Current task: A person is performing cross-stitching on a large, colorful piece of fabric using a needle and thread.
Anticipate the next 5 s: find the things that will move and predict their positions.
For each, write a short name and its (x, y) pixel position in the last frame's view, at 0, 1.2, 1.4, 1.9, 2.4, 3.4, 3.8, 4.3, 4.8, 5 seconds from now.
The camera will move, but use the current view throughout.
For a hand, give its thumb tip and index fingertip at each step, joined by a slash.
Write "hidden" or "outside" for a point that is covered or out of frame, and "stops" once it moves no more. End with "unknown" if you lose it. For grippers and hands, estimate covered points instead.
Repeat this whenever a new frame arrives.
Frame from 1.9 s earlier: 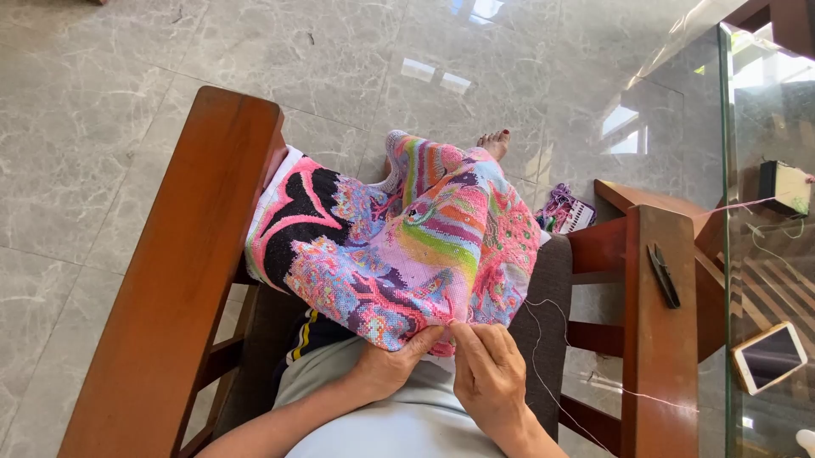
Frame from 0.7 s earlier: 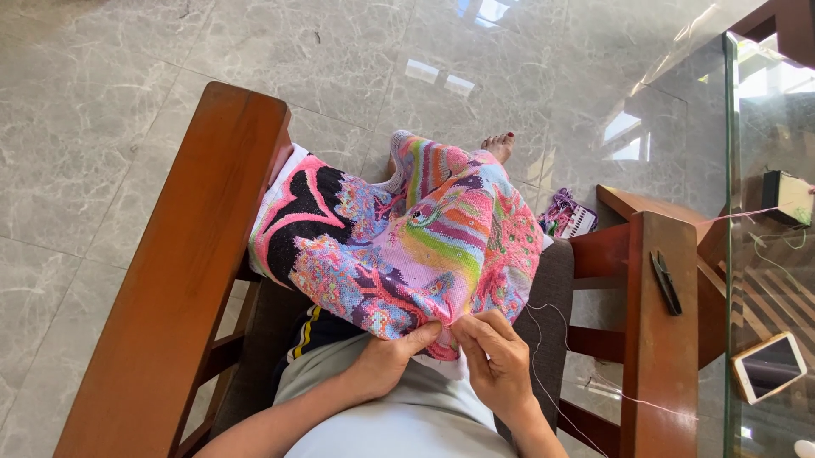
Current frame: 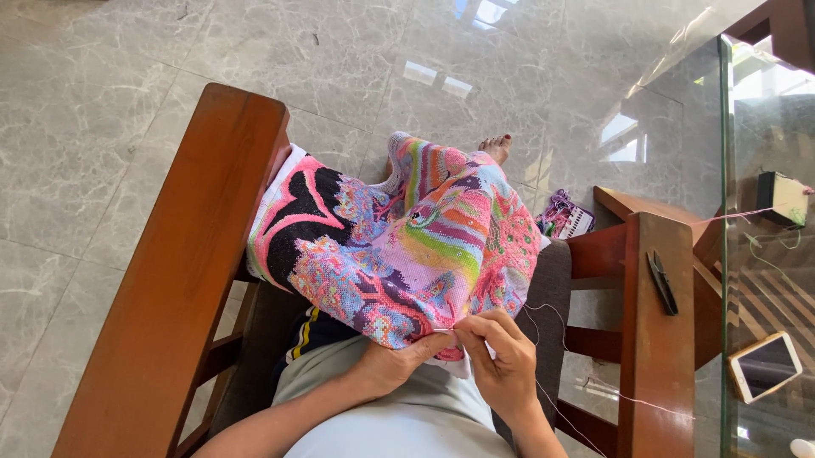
needle with pink thread: (455, 331) (533, 384) (463, 336) (451, 332) (452, 330) (443, 330) (444, 330) (456, 331) (441, 325) (438, 323)
left hand: (451, 336)/(439, 340) (446, 336)/(441, 324) (452, 340)/(447, 333) (450, 337)/(446, 333) (447, 336)/(448, 339) (437, 325)/(440, 325) (441, 327)/(443, 327) (449, 342)/(446, 336) stops
right hand: (462, 331)/(458, 327) (525, 395)/(516, 400) (472, 347)/(468, 338) (460, 342)/(454, 332) (460, 339)/(456, 331) (449, 337)/(451, 332) (451, 336)/(452, 334) (460, 339)/(464, 332) (449, 329)/(448, 323) (453, 324)/(451, 324)

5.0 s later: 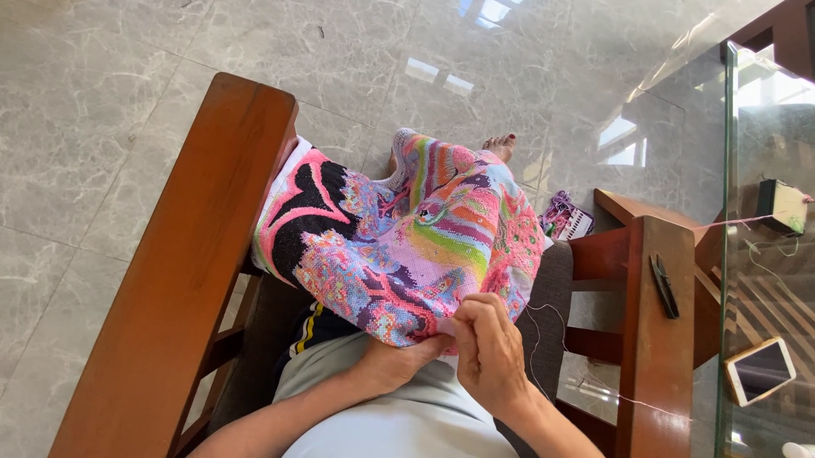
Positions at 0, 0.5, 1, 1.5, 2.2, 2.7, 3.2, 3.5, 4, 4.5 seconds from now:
needle with pink thread: (448, 318) (781, 121) (464, 325) (458, 320) (456, 321) (453, 321) (461, 322) (457, 327) (456, 351) (456, 343)
left hand: (455, 336)/(450, 339) (453, 340)/(453, 335) (453, 338)/(453, 325) (444, 319)/(438, 312) (442, 321)/(444, 307) (441, 323)/(447, 311) (452, 328)/(441, 331) (456, 332)/(452, 330) stops
right hand: (464, 319)/(460, 320) (757, 131)/(744, 140) (477, 333)/(470, 323) (469, 331)/(463, 319) (468, 328)/(461, 324) (463, 324)/(459, 323) (473, 326)/(466, 322) (468, 326)/(464, 324) (462, 396)/(463, 402) (611, 430)/(621, 451)

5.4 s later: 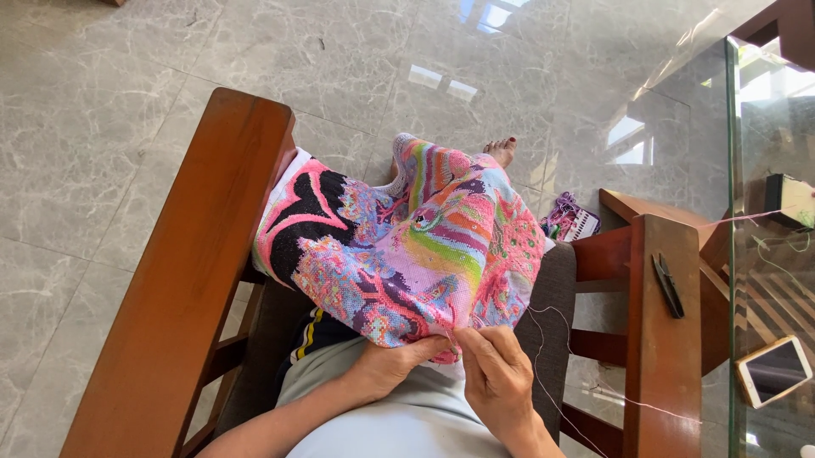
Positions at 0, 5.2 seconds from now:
left hand: (453, 337)/(450, 338) (433, 330)/(425, 314)

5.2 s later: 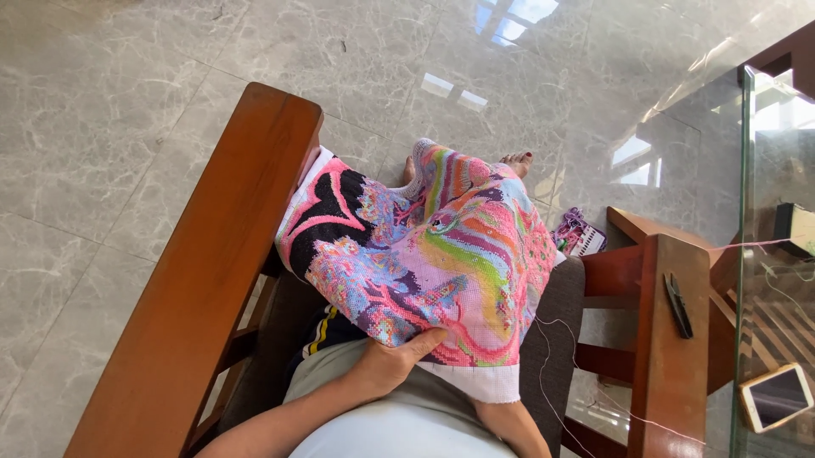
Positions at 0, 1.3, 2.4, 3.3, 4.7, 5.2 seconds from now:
needle with pink thread: hidden (623, 361) (453, 325) (451, 326) (445, 330) (453, 333)
left hand: (445, 334)/(438, 318) (434, 335)/(432, 324) (442, 330)/(444, 323) (440, 320)/(445, 312) (453, 337)/(445, 339) (449, 335)/(445, 310)

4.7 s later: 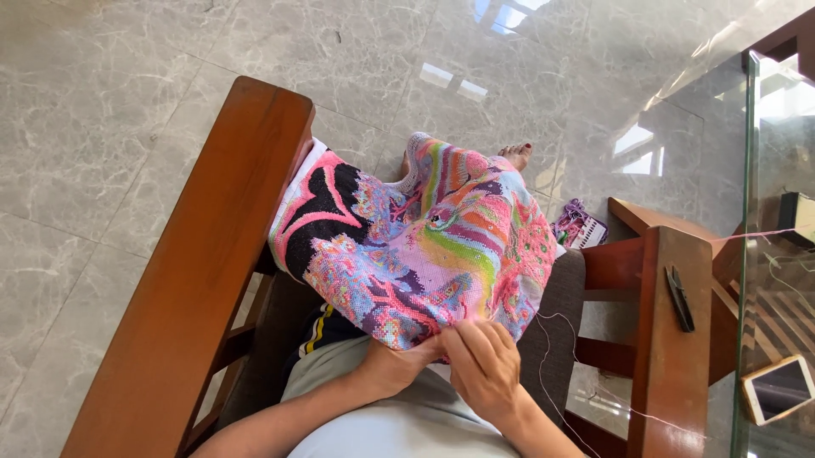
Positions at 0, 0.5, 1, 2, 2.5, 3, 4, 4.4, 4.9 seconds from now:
needle with pink thread: (442, 329) (450, 331) (458, 333) (454, 325) (451, 323) (449, 322) (450, 331) (459, 329) (448, 329)
left hand: (451, 336)/(442, 338) (447, 333)/(443, 307) (450, 339)/(452, 325) (447, 336)/(449, 338) (440, 316)/(432, 284) (436, 323)/(437, 307) (439, 324)/(448, 301) (446, 330)/(445, 317) (455, 340)/(449, 328)
right hand: (451, 353)/(446, 340) (529, 432)/(523, 431) (468, 342)/(465, 331) (463, 336)/(459, 325) (459, 329)/(458, 325) (454, 326)/(454, 324) (458, 332)/(458, 330) (464, 332)/(464, 328) (460, 341)/(454, 328)

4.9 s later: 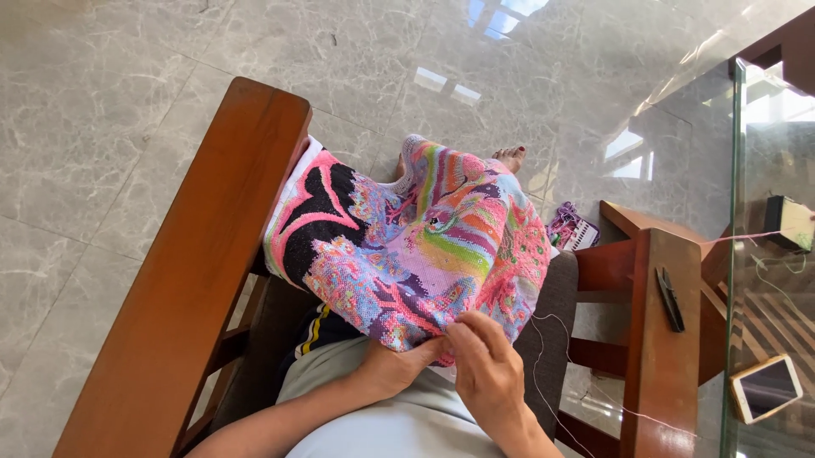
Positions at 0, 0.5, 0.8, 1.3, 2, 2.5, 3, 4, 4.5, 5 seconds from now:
needle with pink thread: (446, 327) (589, 308) (786, 326) (448, 326) (452, 325) (449, 323) (448, 323) (458, 328) (455, 347) hidden
left hand: (452, 338)/(447, 327) (442, 330)/(431, 306) (449, 336)/(441, 316) (450, 333)/(449, 317) (446, 329)/(444, 306) (447, 329)/(447, 317) (439, 323)/(444, 305) (455, 337)/(449, 330) (453, 339)/(449, 330) (457, 338)/(452, 314)
right hand: (459, 339)/(453, 326) (593, 314)/(593, 303) (795, 321)/(752, 333) (463, 337)/(454, 325) (468, 338)/(456, 324) (464, 340)/(454, 322) (463, 332)/(454, 322) (467, 330)/(465, 331) (466, 389)/(459, 392) unknown

